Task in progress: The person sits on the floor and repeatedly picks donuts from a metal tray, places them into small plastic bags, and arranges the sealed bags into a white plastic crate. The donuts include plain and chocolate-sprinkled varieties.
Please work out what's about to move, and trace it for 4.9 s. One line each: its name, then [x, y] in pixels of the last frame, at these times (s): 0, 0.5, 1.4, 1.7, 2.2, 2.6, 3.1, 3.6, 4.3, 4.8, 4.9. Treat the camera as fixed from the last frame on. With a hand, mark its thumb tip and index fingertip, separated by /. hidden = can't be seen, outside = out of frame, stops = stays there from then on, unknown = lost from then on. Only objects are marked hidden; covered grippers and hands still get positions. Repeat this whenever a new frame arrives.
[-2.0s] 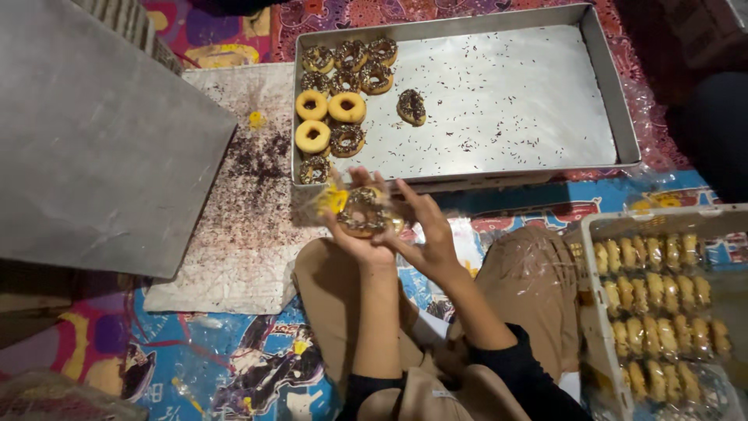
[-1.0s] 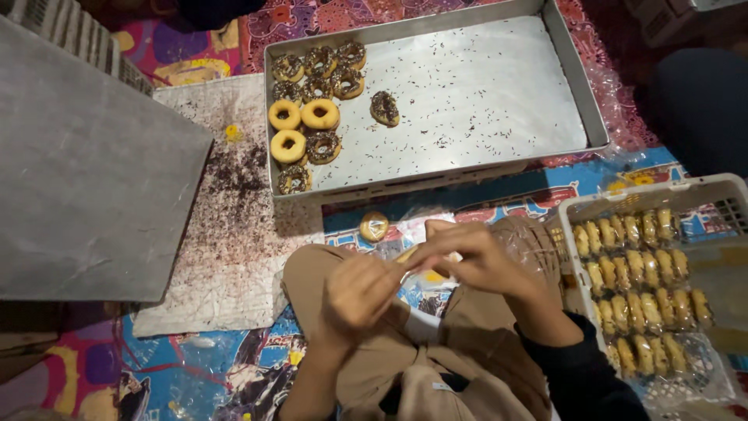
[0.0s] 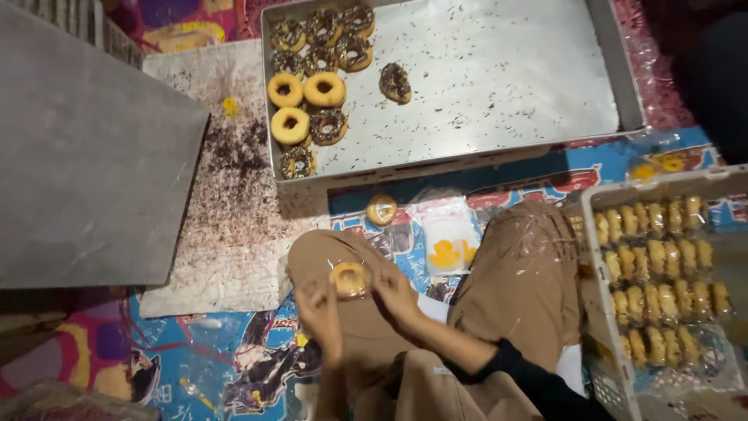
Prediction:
chocolate sprinkle donut: [348, 280] [381, 208] [376, 203] [376, 203] [376, 203] [376, 203] [376, 203] [376, 203] [383, 208] [507, 327] [525, 326]
donut in clear bag: [381, 210] hidden hidden hidden hidden hidden hidden hidden [380, 217] [503, 341] [518, 340]
chocolate sprinkle donut: [327, 126] [327, 126] [315, 122] [340, 201] [346, 205] [404, 279] [380, 260] [330, 228] [381, 198] [534, 311] [561, 311]
clear bag with yellow logo: [348, 282] [380, 209] [375, 204] [375, 204] [375, 204] [375, 204] [375, 204] [375, 204] [383, 208] [509, 327] [526, 326]
clear bag with yellow logo: hidden hidden [273, 211] [310, 200] [337, 201] [405, 273] [380, 247] [334, 228] [381, 201] [512, 313] [529, 310]
left hand: [329, 274]/[313, 269] [376, 208]/[359, 196] [248, 220]/[267, 199] [280, 198]/[305, 164] [332, 200]/[329, 175] [380, 232]/[375, 218] [373, 275]/[367, 263] [324, 251]/[320, 249] [383, 192]/[371, 205] [530, 357]/[527, 289] [543, 387]/[570, 317]
right hand: [370, 276]/[369, 278] [440, 233]/[439, 230] [326, 142]/[323, 98] [359, 223]/[387, 136] [356, 209]/[373, 163] [404, 234]/[375, 194] [408, 253]/[405, 245] [362, 241]/[363, 245] [380, 208]/[396, 203] [495, 349]/[520, 297] [507, 348]/[538, 303]

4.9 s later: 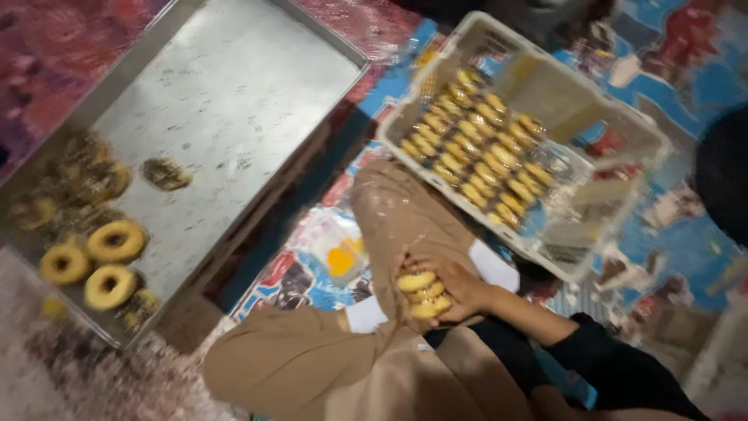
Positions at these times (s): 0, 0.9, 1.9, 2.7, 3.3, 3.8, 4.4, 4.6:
sprinkle donut with plain yellow side: [109, 287] [109, 287] [109, 287] [226, 323] [194, 335] [296, 340] outside [244, 392]
clear bag with yellow logo: hidden [336, 265] [153, 402] [176, 342] [192, 340] [281, 353] outside [237, 396]
left hand: [469, 329]/[440, 265] [257, 366]/[241, 362] [148, 405]/[154, 387] [151, 357]/[157, 332] [195, 336]/[174, 305] [274, 321]/[259, 323] outside [190, 385]/[194, 375]
right hand: [428, 320]/[417, 270] [363, 227]/[358, 222] [170, 368]/[158, 356] [237, 338]/[211, 259] [246, 329]/[202, 299] [270, 308]/[224, 295] [316, 235]/[302, 225] [314, 281]/[295, 261]

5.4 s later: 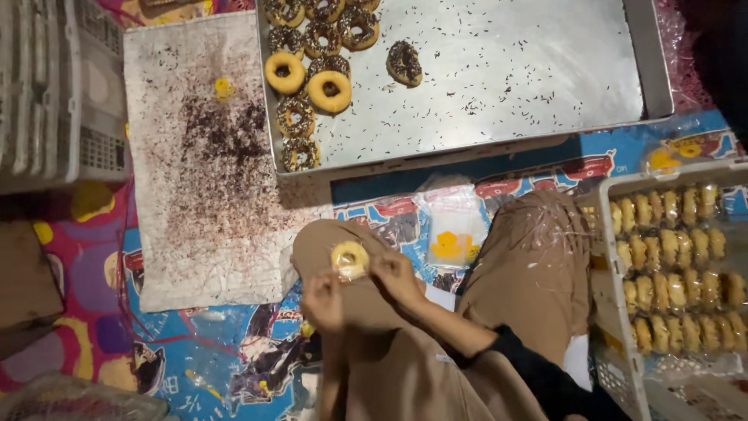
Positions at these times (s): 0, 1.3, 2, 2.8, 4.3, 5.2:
sprinkle donut with plain yellow side: [349, 258] [389, 204] [389, 204] [389, 204] hidden hidden
sprinkle donut with plain yellow side: [330, 91] [340, 92] [389, 223] [448, 268] [387, 207] [387, 207]
clear bag with yellow logo: [349, 262] [389, 204] [389, 204] [389, 204] hidden hidden
clear bag with yellow logo: hidden [272, 203] [353, 198] [446, 258] [388, 209] [388, 209]
clear bag with yellow logo: hidden hidden hidden hidden [442, 253] [269, 210]
left hand: [331, 269]/[328, 268] [244, 211]/[255, 201] [315, 205]/[338, 177] [436, 269]/[429, 265] [438, 239]/[422, 221] [235, 217]/[256, 190]
right hand: [373, 260]/[372, 263] [339, 99]/[335, 76] [401, 237]/[430, 193] [473, 252]/[455, 233] [448, 252]/[441, 242] [318, 156]/[295, 119]

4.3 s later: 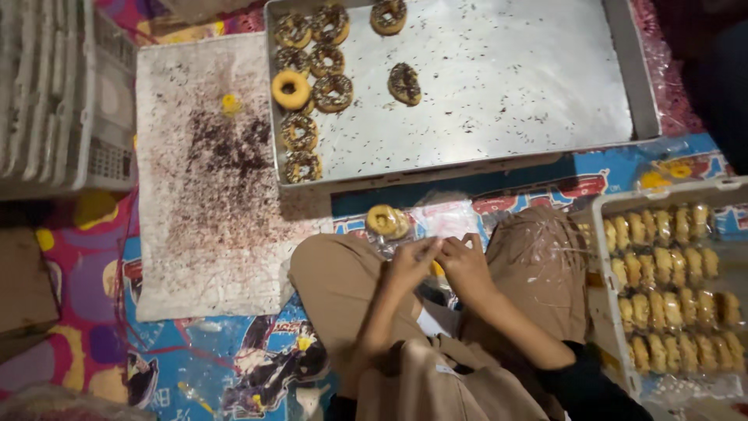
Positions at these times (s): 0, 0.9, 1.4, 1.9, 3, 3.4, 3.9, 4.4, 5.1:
sprinkle donut with plain yellow side: [383, 220] [383, 220] [383, 220] [383, 220] [383, 220] [383, 220] [383, 220] [405, 222] hidden
chocolate sprinkle donut: [302, 167] [298, 154] [313, 205] [430, 295] [392, 275] [361, 268] [370, 236] [406, 213] [675, 391]
clear bag with yellow logo: [386, 223] [386, 223] [386, 223] [386, 223] [386, 223] [386, 223] [386, 223] [405, 222] hidden
clear bag with yellow logo: [437, 260] [269, 214] [318, 205] [427, 285] [390, 267] [359, 260] [369, 239] [405, 214] [665, 390]
left hand: [433, 245]/[418, 228] [236, 219]/[258, 194] [292, 212]/[290, 175] [400, 244]/[397, 232] [394, 285]/[392, 278] [337, 224]/[339, 221] [354, 249]/[350, 251] [397, 206]/[382, 208] [565, 297]/[572, 279]
right hand: [443, 259]/[436, 249] [319, 163]/[298, 126] [339, 233]/[351, 173] [423, 249]/[397, 210] [418, 284]/[404, 280] [417, 244]/[405, 205] [378, 247]/[382, 230] [399, 218]/[408, 205] [652, 385]/[686, 373]

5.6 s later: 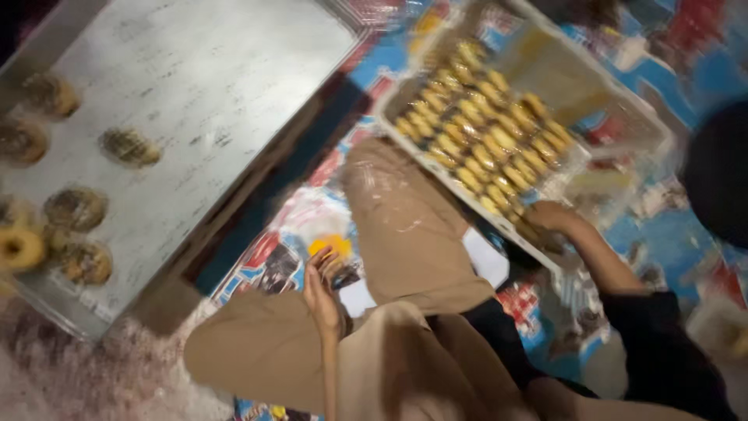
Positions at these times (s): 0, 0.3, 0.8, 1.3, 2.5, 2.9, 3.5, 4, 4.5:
chocolate sprinkle donut: [84, 262] [84, 262] [84, 262] [89, 276] outside [169, 412] [270, 269] [266, 305] [260, 346]
clear bag with yellow logo: hidden hidden [314, 258] [124, 411] outside outside [269, 270] [265, 306] [260, 346]
left hand: [308, 266]/[323, 250] [267, 314]/[274, 301] [313, 251]/[316, 240] outside outside/[83, 418] outside/[117, 380] [244, 299]/[247, 268] [295, 302]/[285, 302] [240, 364]/[227, 359]
right hand: [505, 211]/[513, 203] [337, 239]/[330, 231] [327, 256]/[315, 248] [107, 299]/[70, 252] outside/[80, 372] [217, 386]/[120, 378] [281, 286]/[252, 261] [308, 292]/[289, 296] [318, 259]/[295, 230]

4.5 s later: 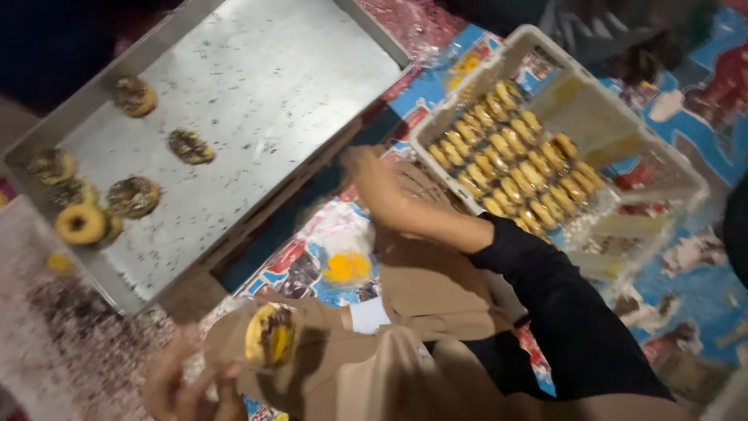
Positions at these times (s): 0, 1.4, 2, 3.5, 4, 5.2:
chocolate sprinkle donut: [270, 334] [275, 262] [275, 262] [275, 262] [275, 262] hidden
chocolate sprinkle donut: [133, 196] [133, 196] [133, 210] [262, 365] [290, 339] [252, 267]
clear bag with yellow logo: [270, 334] [275, 262] [275, 262] [275, 262] [275, 262] hidden
clear bag with yellow logo: hidden [306, 217] [161, 320] [274, 350] [295, 339] [252, 267]
left hand: [249, 350]/[238, 343] [313, 277]/[275, 258] [102, 346]/[112, 328] [214, 388]/[212, 379] [270, 365]/[270, 368] [108, 380]/[113, 366]
right hand: [334, 261]/[315, 231] [316, 261]/[298, 239] [154, 225]/[111, 173] [319, 239]/[303, 219] [314, 316]/[314, 322] [89, 238]/[65, 219]

